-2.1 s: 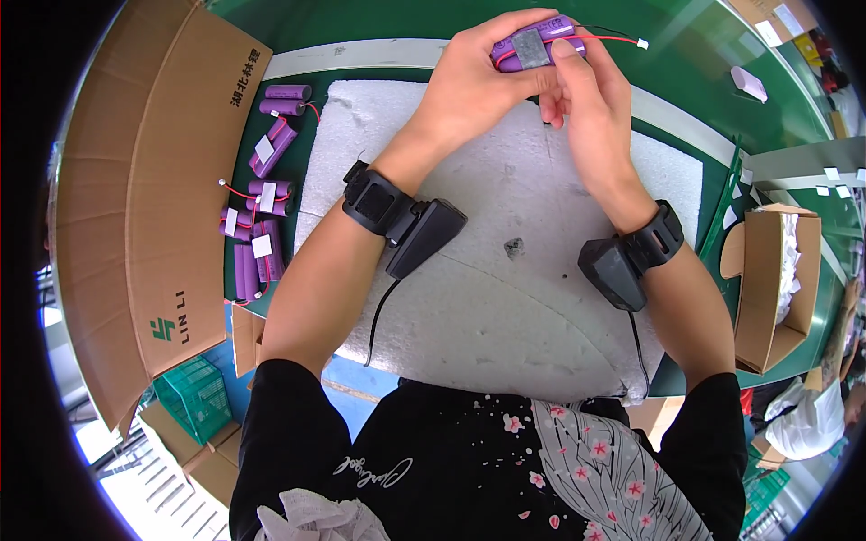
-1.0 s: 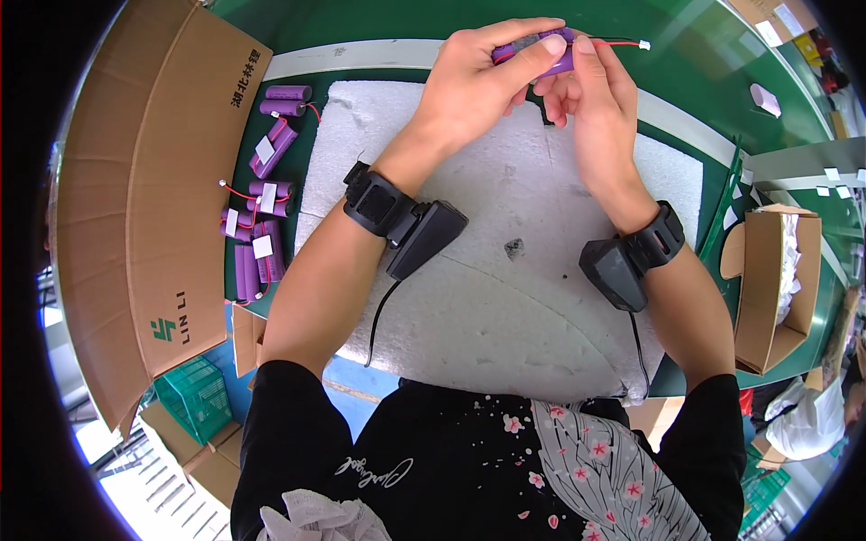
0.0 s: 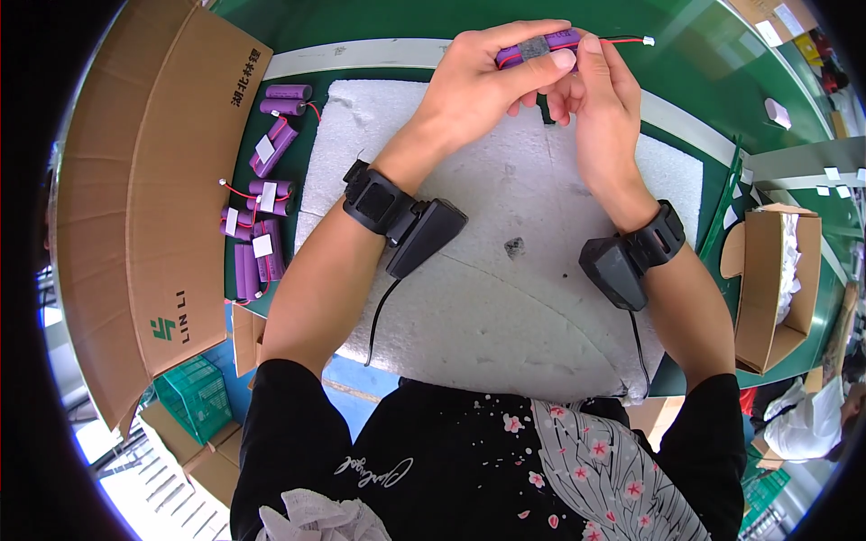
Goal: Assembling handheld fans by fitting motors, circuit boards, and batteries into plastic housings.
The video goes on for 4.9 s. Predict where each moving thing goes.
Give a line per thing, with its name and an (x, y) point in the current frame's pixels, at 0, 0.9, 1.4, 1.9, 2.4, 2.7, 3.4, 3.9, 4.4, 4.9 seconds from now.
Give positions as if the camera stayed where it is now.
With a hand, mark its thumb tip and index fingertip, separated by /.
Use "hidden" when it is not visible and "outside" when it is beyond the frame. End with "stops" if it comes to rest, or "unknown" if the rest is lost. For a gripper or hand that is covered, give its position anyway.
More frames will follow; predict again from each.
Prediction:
left hand: (564, 59)/(565, 34) (556, 39)/(568, 37) (547, 32)/(571, 42) (548, 33)/(569, 35) (568, 62)/(569, 31) (567, 61)/(568, 29) (580, 84)/(585, 30) (580, 83)/(582, 31) (585, 81)/(587, 31) (581, 91)/(582, 23)

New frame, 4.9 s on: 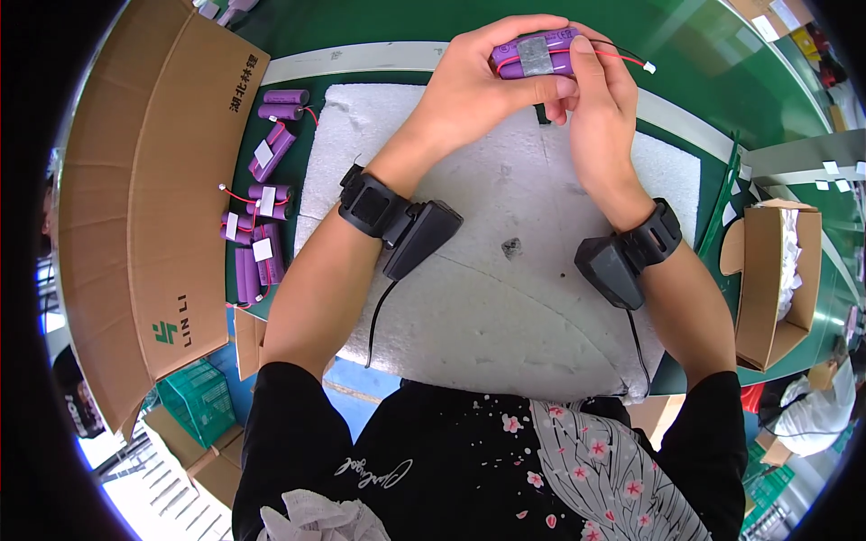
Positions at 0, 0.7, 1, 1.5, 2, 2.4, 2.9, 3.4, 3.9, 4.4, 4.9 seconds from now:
left hand: (575, 90)/(575, 22) (512, 45)/(554, 23) (510, 48)/(553, 24) (509, 58)/(557, 30) (506, 62)/(555, 36) (504, 51)/(552, 25) (500, 53)/(547, 29) (510, 55)/(551, 33) (517, 56)/(555, 31) (567, 84)/(568, 28) (572, 79)/(576, 37)
right hand: (583, 36)/(553, 30) (584, 40)/(561, 25) (569, 48)/(559, 24) (557, 54)/(551, 34) (567, 52)/(551, 35) (573, 51)/(558, 31) (566, 50)/(554, 34) (566, 51)/(554, 34) (568, 50)/(556, 30) (572, 48)/(555, 33) (577, 39)/(553, 32)

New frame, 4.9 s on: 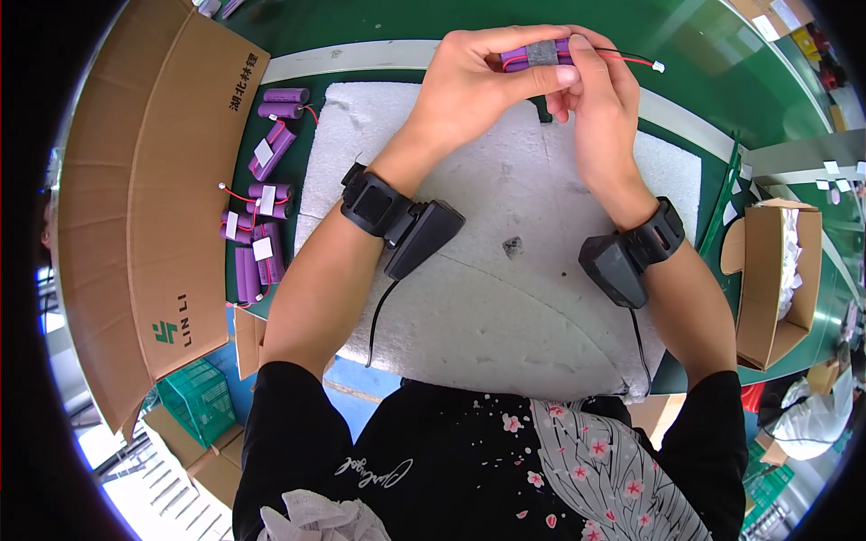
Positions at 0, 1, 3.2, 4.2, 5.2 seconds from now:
purple battery pack with grey pad: (544, 54) (544, 62) (546, 57) (544, 71) (526, 23)
left hand: (574, 79)/(578, 37) (564, 54)/(566, 44) (516, 60)/(560, 38) (508, 82)/(557, 54) (535, 47)/(511, 13)
right hand: (578, 39)/(554, 32) (577, 38)/(551, 36) (574, 53)/(558, 31) (567, 72)/(552, 46) outside

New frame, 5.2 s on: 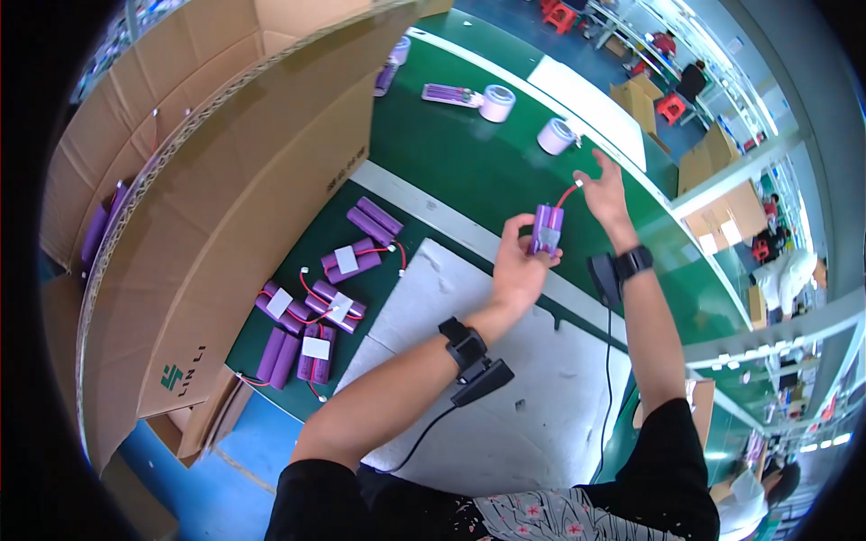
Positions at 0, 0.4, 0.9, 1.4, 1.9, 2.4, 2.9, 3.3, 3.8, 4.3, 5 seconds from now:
purple battery pack with grey pad: (547, 231) (555, 227) (561, 221) (609, 377) (565, 390) (569, 401) (559, 411) hidden hidden hidden hidden
lilac handheld fan housing: (559, 135) (569, 150) (568, 377) (584, 396) (572, 365) (568, 364) (564, 364) stops
small green circuit board: hidden hidden (542, 365) (550, 364) (532, 374) (535, 382) (542, 385) (546, 377) stops
left hand: (546, 253)/(539, 218) (560, 251)/(546, 213) (561, 245)/(557, 203) (558, 363)/(575, 333) (529, 385)/(540, 372) (525, 387)/(544, 378) (531, 393)/(552, 391) (542, 400)/(546, 393) (546, 379)/(537, 383) (533, 389)/(542, 383) (529, 392)/(547, 370)
right hand: (584, 172)/(596, 151) (591, 163)/(576, 138) (581, 307)/(593, 320) (617, 347)/(603, 335) (543, 381)/(551, 373) (545, 396)/(554, 390) (545, 400)/(552, 392) (541, 401)/(549, 388) (549, 398)/(556, 385) stops

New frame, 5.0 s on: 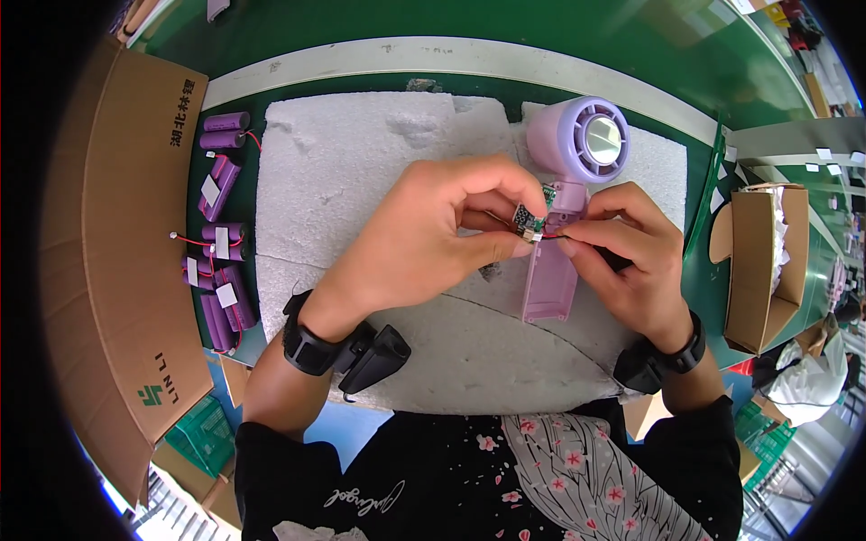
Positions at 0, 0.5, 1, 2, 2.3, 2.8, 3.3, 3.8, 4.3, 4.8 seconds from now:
purple battery pack with grey pad: hidden hidden (608, 248) (615, 258) (624, 259) (622, 262) (616, 260) (611, 258) (609, 263) (631, 263)
lilac handheld fan housing: (566, 200) (564, 197) (565, 197) (570, 201) (573, 202) (571, 201) (569, 201) (565, 200) (546, 186) (538, 176)
small green circuit board: (534, 214) (547, 210) (563, 219) (573, 220) (577, 229) (575, 223) (572, 221) (568, 227) (543, 207) (539, 200)
left hand: (520, 252)/(539, 211) (521, 241)/(554, 200) (530, 237)/(565, 198) (531, 239)/(566, 196) (541, 243)/(582, 198) (537, 241)/(577, 199) (541, 231)/(568, 200) (528, 231)/(576, 219) (523, 225)/(559, 198) (514, 219)/(548, 185)
right hand: (571, 245)/(568, 228) (572, 248)/(571, 238) (562, 238)/(578, 199) (587, 235)/(588, 204) (595, 241)/(595, 216) (597, 237)/(597, 213) (591, 232)/(590, 202) (580, 239)/(596, 211) (581, 314)/(576, 248) (688, 334)/(576, 210)

